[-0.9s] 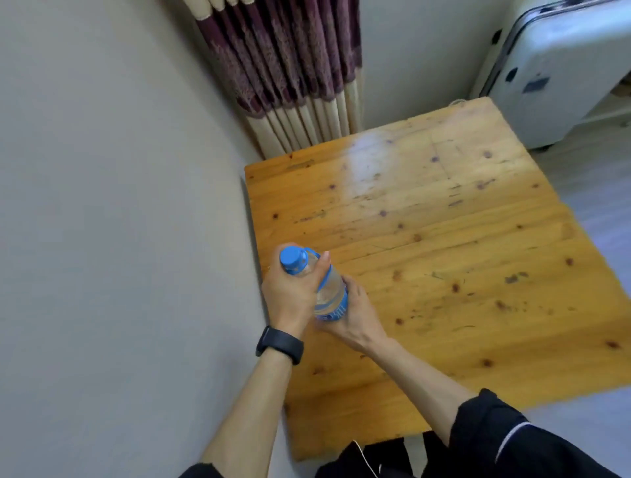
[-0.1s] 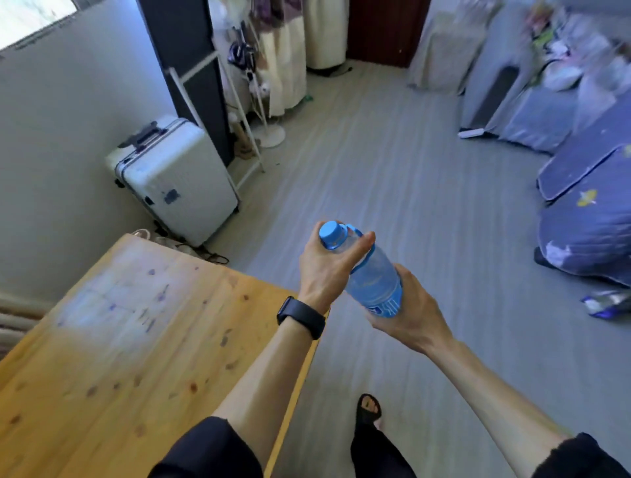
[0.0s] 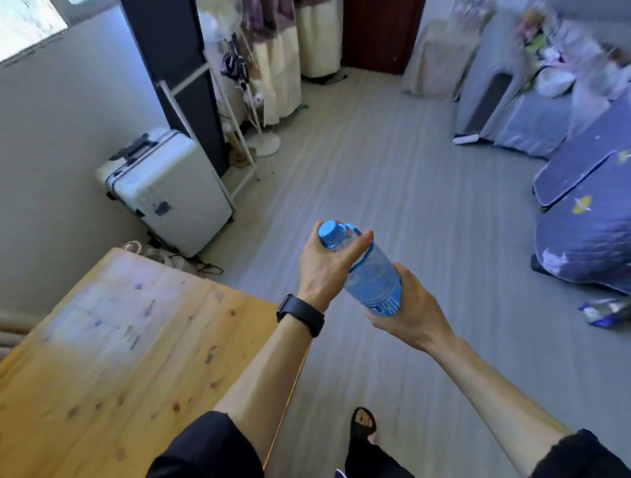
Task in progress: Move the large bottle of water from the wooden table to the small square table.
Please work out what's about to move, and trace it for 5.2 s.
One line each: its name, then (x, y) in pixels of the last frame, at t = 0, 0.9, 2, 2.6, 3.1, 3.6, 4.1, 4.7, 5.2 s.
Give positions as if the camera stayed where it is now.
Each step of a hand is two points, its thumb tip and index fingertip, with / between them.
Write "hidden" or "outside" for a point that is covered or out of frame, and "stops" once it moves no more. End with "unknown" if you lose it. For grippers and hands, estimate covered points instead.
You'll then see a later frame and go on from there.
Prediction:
large clear water bottle with blue cap: (365, 271) (413, 69) outside outside outside outside outside outside outside
left hand: (371, 231)/(346, 235) (420, 28)/(404, 39) outside outside outside outside outside outside outside
right hand: (368, 312)/(382, 273) (412, 102)/(426, 84) outside outside outside outside outside outside (454, 1)/outside

